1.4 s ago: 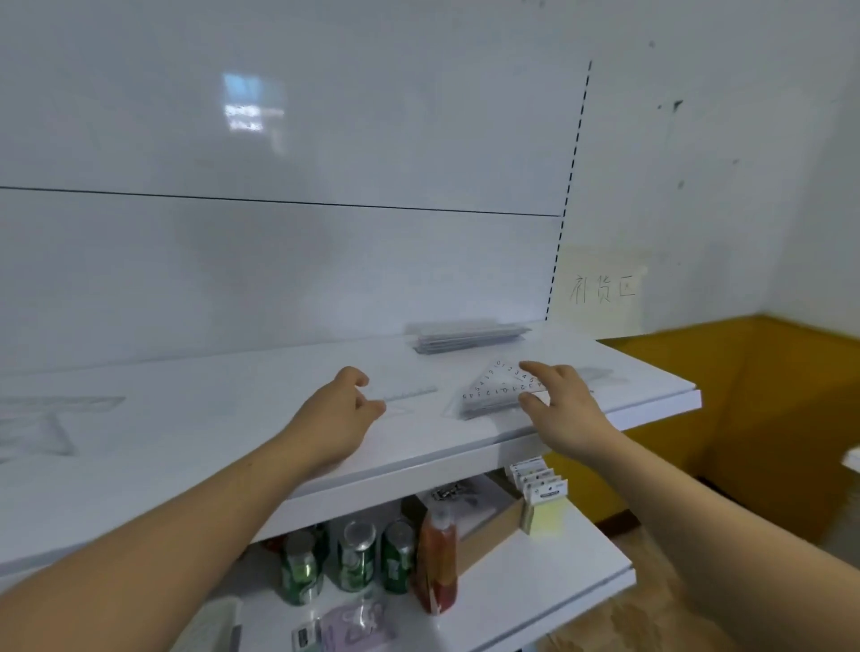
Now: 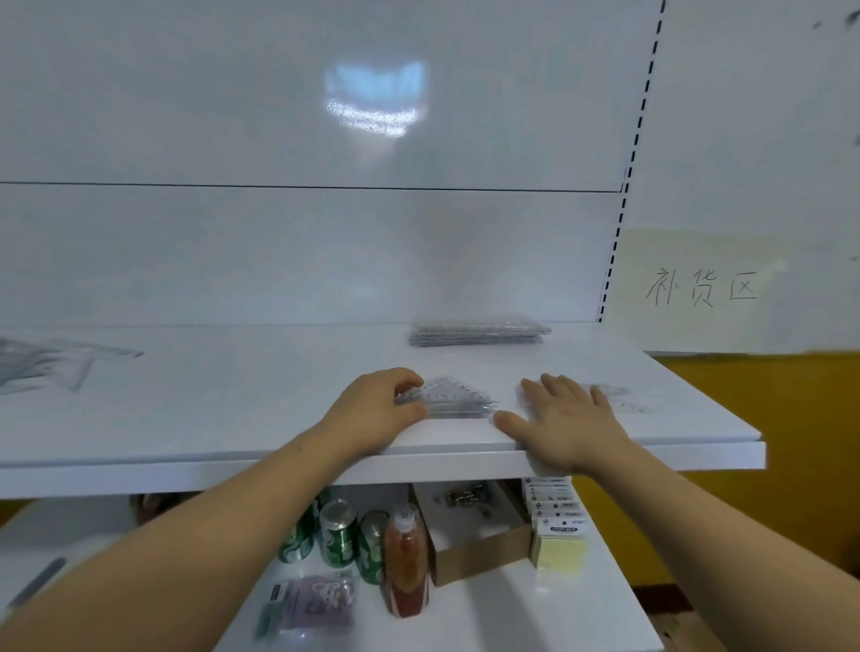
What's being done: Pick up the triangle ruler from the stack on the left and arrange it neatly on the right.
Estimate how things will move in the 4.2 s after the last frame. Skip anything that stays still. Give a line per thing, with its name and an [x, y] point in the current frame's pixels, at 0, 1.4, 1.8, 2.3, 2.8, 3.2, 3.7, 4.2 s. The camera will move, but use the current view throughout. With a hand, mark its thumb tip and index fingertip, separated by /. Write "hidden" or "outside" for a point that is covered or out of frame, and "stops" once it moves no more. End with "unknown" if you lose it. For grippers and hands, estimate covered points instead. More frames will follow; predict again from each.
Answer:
clear triangle ruler: hidden hidden hidden outside outside outside outside [202, 373]
clear triangle ruler: hidden hidden [10, 379] [9, 368] [2, 354] [23, 342] [76, 341] [286, 342]
left hand: [430, 401]/[422, 373] outside outside outside outside outside outside [165, 362]/[181, 323]
right hand: [496, 412]/[521, 374] outside/[22, 354] outside/[7, 356] outside/[8, 350] [1, 312]/[11, 328] [41, 313]/[41, 314] [105, 345]/[110, 323] [322, 327]/[317, 329]

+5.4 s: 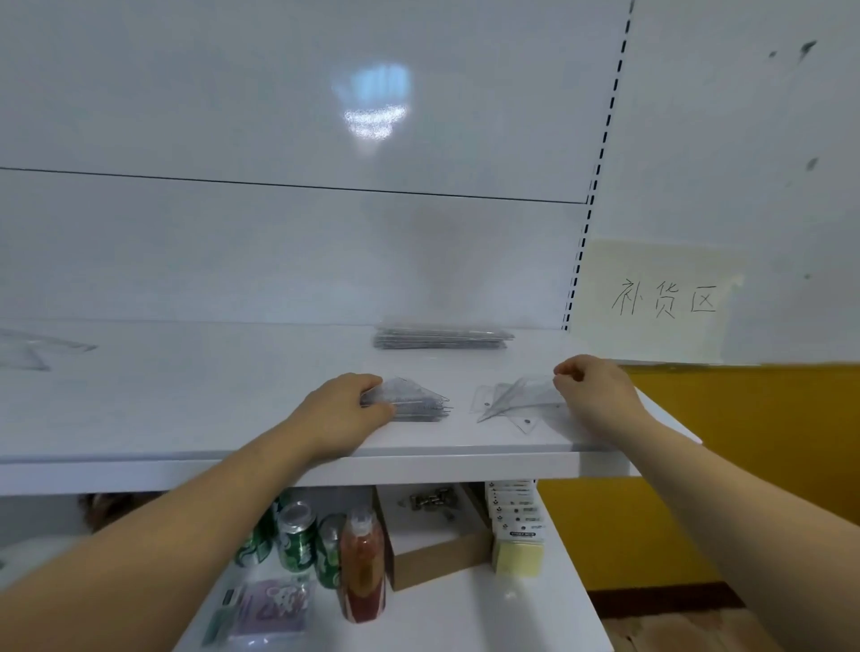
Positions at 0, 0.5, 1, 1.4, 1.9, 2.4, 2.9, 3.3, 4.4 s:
clear triangle ruler: [521, 397] [506, 399] [510, 394] [515, 398] [508, 401] [514, 374] [514, 397] [516, 397] [505, 398]
left hand: [394, 405]/[389, 395] [348, 377]/[340, 366] [311, 402]/[300, 381] stops
right hand: [563, 375]/[556, 370] [487, 386]/[509, 381] [509, 399]/[521, 386] [526, 406]/[502, 361] [513, 406]/[516, 385] [519, 354]/[510, 349] [507, 398]/[517, 385] [510, 400]/[522, 388] [506, 405]/[510, 381]

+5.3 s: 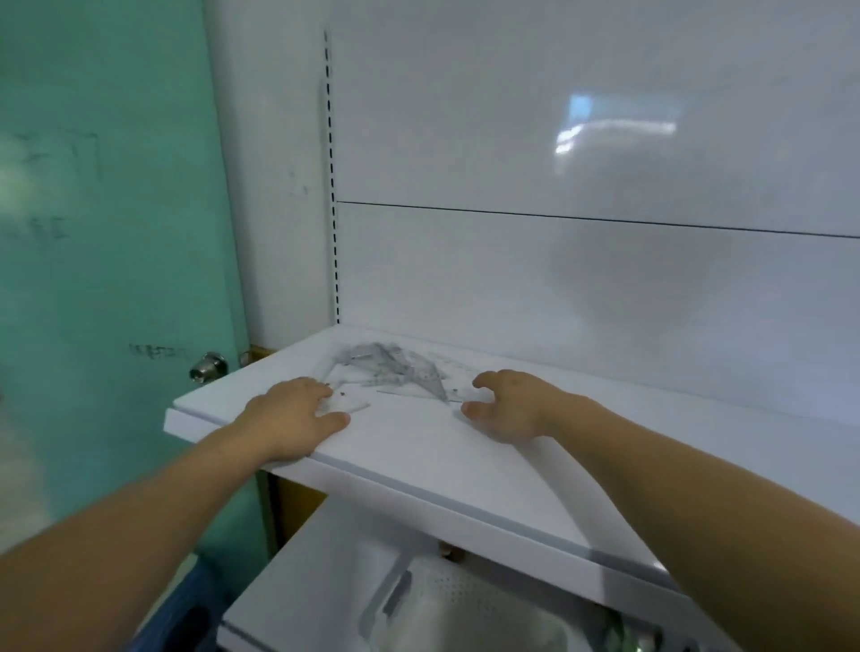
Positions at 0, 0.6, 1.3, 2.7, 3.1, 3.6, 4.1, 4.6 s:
long clear triangle ruler: hidden [340, 383] [344, 391] [654, 464] outside outside outside outside
clear triangle ruler with black markings: hidden [410, 361] [426, 367] [802, 454] outside outside outside outside
left hand: [352, 411]/[333, 384] [330, 389]/[343, 381] [312, 372]/[341, 353] [605, 477]/[595, 448] outside/[817, 498] outside outside outside
right hand: [461, 403]/[475, 378] [419, 367]/[428, 350] [443, 376]/[452, 369] outside outside outside outside outside

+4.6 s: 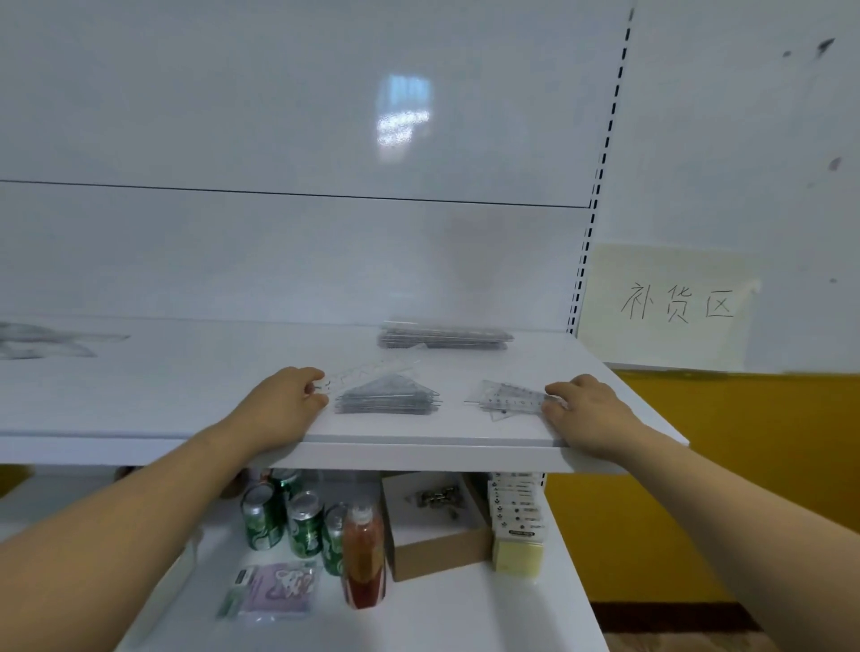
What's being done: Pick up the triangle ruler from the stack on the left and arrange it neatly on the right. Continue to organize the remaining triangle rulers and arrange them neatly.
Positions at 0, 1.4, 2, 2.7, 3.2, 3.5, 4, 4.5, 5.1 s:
long clear triangle ruler: [372, 372] [447, 329] [445, 327] hidden hidden hidden hidden hidden hidden
clear triangle ruler with black markings: [511, 397] [495, 389] [495, 389] hidden hidden hidden hidden hidden hidden
clear triangle ruler: hidden hidden hidden hidden hidden hidden [17, 327] [19, 306] [28, 292]
left hand: [324, 389]/[320, 367] [415, 330]/[412, 316] [411, 333]/[403, 310] [184, 380]/[181, 355] outside outside outside outside outside
right hand: [544, 394]/[545, 384] [485, 390]/[495, 359] [486, 390]/[494, 362] [289, 324]/[319, 310] outside/[39, 311] outside/[7, 316] outside/[40, 312] [13, 313]/[32, 277] [37, 305]/[52, 275]

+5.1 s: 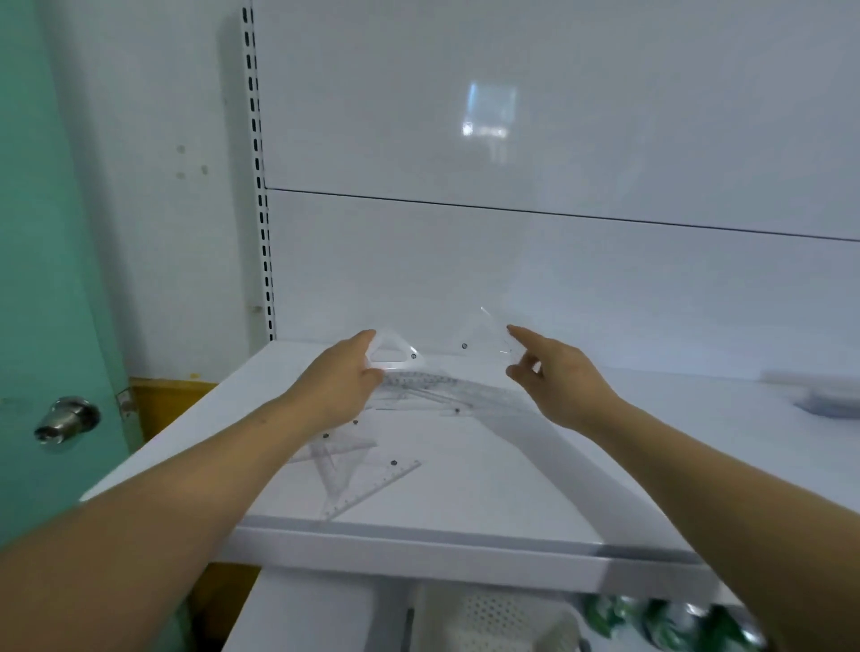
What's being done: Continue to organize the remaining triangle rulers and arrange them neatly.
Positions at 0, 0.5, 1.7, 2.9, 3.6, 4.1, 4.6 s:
clear triangle ruler: [392, 352] [695, 413] outside hidden hidden hidden hidden
clear triangle ruler: [484, 340] [792, 416] outside hidden hidden hidden hidden
left hand: [381, 364]/[375, 325] [678, 427]/[661, 375] outside outside [419, 553]/[367, 485] [324, 408]/[300, 377] [336, 386]/[330, 361]
right hand: [510, 360]/[506, 321] [850, 444]/[835, 398] outside outside [461, 436]/[446, 384] [368, 375]/[379, 349] [370, 370]/[381, 367]

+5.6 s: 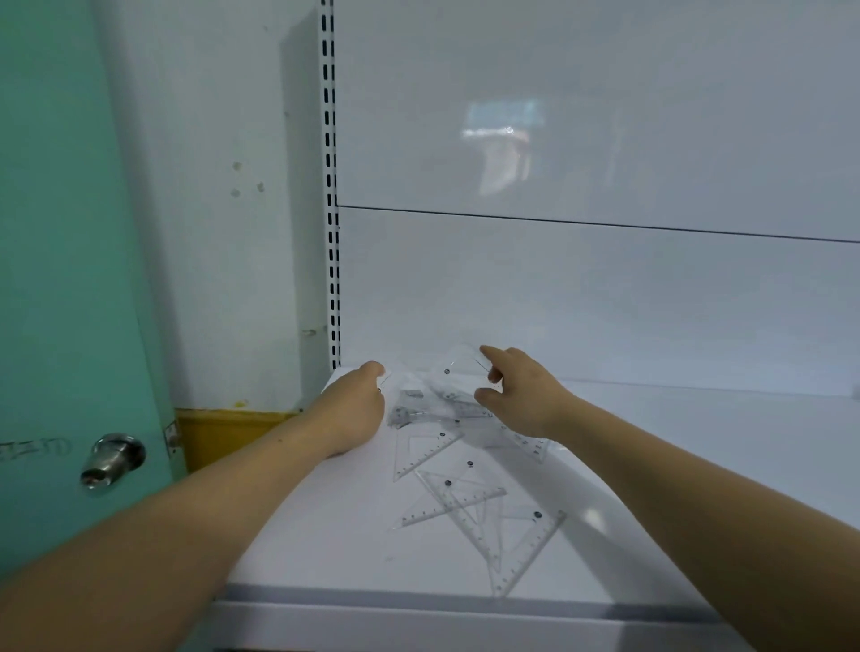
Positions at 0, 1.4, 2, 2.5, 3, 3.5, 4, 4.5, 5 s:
clear triangle ruler: [395, 389] outside outside outside outside outside outside hidden hidden
clear triangle ruler: [465, 371] outside outside outside outside outside outside hidden hidden
left hand: [375, 389]/[384, 369] outside outside outside outside outside outside outside [654, 579]/[568, 520]

